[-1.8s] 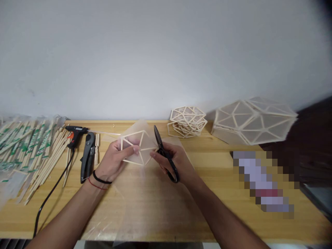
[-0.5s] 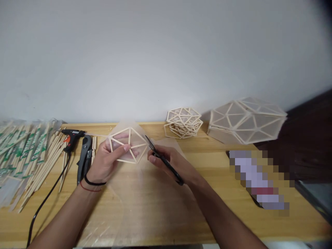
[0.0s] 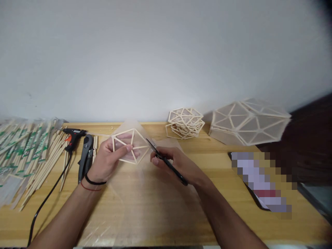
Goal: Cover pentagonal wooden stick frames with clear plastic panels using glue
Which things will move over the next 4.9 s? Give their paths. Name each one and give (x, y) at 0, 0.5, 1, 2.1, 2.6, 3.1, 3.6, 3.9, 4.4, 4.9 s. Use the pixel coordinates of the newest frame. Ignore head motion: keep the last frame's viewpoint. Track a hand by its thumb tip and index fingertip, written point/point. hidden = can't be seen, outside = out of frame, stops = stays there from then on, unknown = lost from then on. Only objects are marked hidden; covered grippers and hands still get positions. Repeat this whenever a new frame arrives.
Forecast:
pentagonal stick frame with clear plastic panel: (131, 147) (131, 147) (132, 148) (134, 150) (134, 150) (138, 155) (138, 155) (139, 156) (138, 154) (140, 159)
left hand: (134, 145)/(133, 137) (135, 148)/(135, 142) (136, 148)/(135, 144) (138, 148)/(138, 143) (138, 149)/(138, 144) (142, 154)/(144, 148) (142, 154)/(144, 145) (142, 155)/(145, 147) (141, 154)/(143, 148) (144, 159)/(148, 152)
right hand: (150, 160)/(154, 164) (150, 160)/(151, 163) (149, 160)/(159, 168) (147, 158)/(155, 165) (149, 159)/(155, 167) (151, 159)/(161, 171) stops

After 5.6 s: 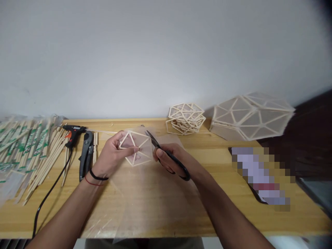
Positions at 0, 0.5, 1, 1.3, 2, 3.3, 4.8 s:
pentagonal stick frame with clear plastic panel: (136, 147) (129, 140) (132, 143) (133, 144) (133, 146) (136, 148) (136, 153)
left hand: (142, 151)/(134, 142) (132, 138)/(124, 131) (135, 143)/(127, 132) (136, 146)/(128, 134) (138, 148)/(129, 133) (141, 149)/(133, 144) (141, 152)/(136, 141)
right hand: (152, 150)/(158, 163) (151, 151)/(158, 163) (156, 151)/(156, 164) (153, 154)/(157, 163) (150, 156)/(161, 162) (148, 156)/(159, 161) (150, 156)/(150, 166)

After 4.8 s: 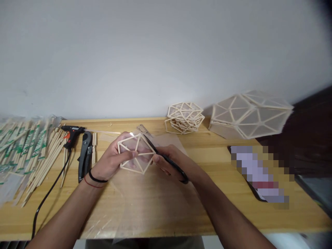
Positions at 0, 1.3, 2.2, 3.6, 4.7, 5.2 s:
pentagonal stick frame with clear plastic panel: (135, 153) (137, 157) (129, 169) (130, 163) (135, 168) (136, 169)
black scissors: (165, 158) (165, 158) (166, 166) (163, 164) stops
left hand: (140, 152)/(135, 142) (140, 157)/(140, 145) (131, 172)/(140, 165) (135, 165)/(139, 161) (138, 170)/(145, 170) (140, 171)/(147, 170)
right hand: (149, 156)/(149, 166) (151, 158)/(160, 167) (151, 174)/(163, 175) (146, 170)/(159, 172) stops

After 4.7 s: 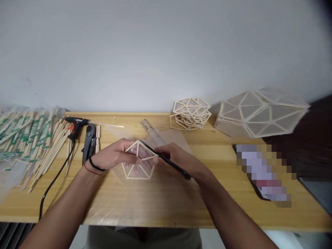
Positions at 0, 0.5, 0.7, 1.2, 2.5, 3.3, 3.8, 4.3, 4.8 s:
pentagonal stick frame with clear plastic panel: (139, 160) (139, 161) (139, 163) (139, 165) (141, 143) (145, 143) (147, 147) (145, 144) (125, 126)
black scissors: (165, 160) (166, 160) (166, 161) (164, 159) (164, 150) (173, 144) (176, 147) (174, 143) (165, 135)
left hand: (142, 163)/(149, 163) (143, 164)/(151, 163) (143, 166)/(153, 164) (143, 168)/(150, 167) (150, 139)/(148, 133) (151, 145)/(146, 142) (151, 149)/(150, 147) (146, 143)/(144, 142) (130, 126)/(125, 125)
right hand: (147, 162)/(162, 166) (149, 163)/(162, 166) (150, 165)/(159, 167) (147, 164)/(161, 167) (149, 145)/(146, 136) (157, 138)/(156, 135) (162, 135)/(151, 142) (159, 131)/(163, 146) (166, 139)/(161, 131)

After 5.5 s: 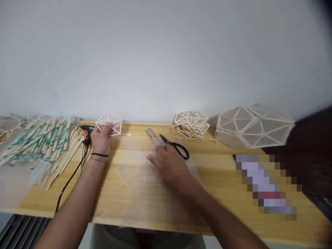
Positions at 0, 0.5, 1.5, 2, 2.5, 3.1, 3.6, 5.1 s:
pentagonal stick frame with clear plastic panel: (109, 124) (110, 125) (112, 126) (113, 126) (114, 126) (129, 135) (124, 134) (34, 196)
black hot glue gun: (87, 132) (87, 132) (87, 132) (87, 132) (87, 132) (87, 132) (87, 132) (73, 129)
clear plastic offcut: (148, 174) (137, 174) (136, 161) (129, 171) (124, 164) hidden hidden hidden
left hand: (113, 122)/(108, 122) (113, 122)/(110, 122) (115, 123)/(113, 123) (116, 123)/(115, 123) (117, 124)/(117, 123) (132, 134)/(131, 132) (129, 133)/(126, 130) (29, 197)/(42, 184)
right hand: (150, 154)/(155, 152) (145, 164)/(143, 159) (143, 159)/(141, 155) (137, 169)/(130, 167) (127, 155)/(133, 162) (141, 143)/(138, 144) (146, 141)/(142, 150) (51, 133)/(60, 136)

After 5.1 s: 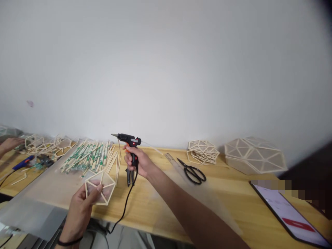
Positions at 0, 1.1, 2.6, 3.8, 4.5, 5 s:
pentagonal stick frame with clear plastic panel: (100, 188) (116, 172) (163, 191) (168, 240) (165, 215) (160, 213)
black hot glue gun: (131, 145) (161, 149) (203, 199) (208, 207) (192, 186) (205, 202)
left hand: (102, 186)/(102, 182) (121, 172)/(118, 171) (169, 191)/(164, 191) (172, 233)/(170, 220) (171, 211)/(166, 204) (163, 207)/(156, 193)
right hand: (124, 145)/(123, 149) (154, 151)/(154, 154) (195, 202)/(194, 196) (198, 208)/(199, 224) (184, 188)/(184, 199) (195, 201)/(194, 211)

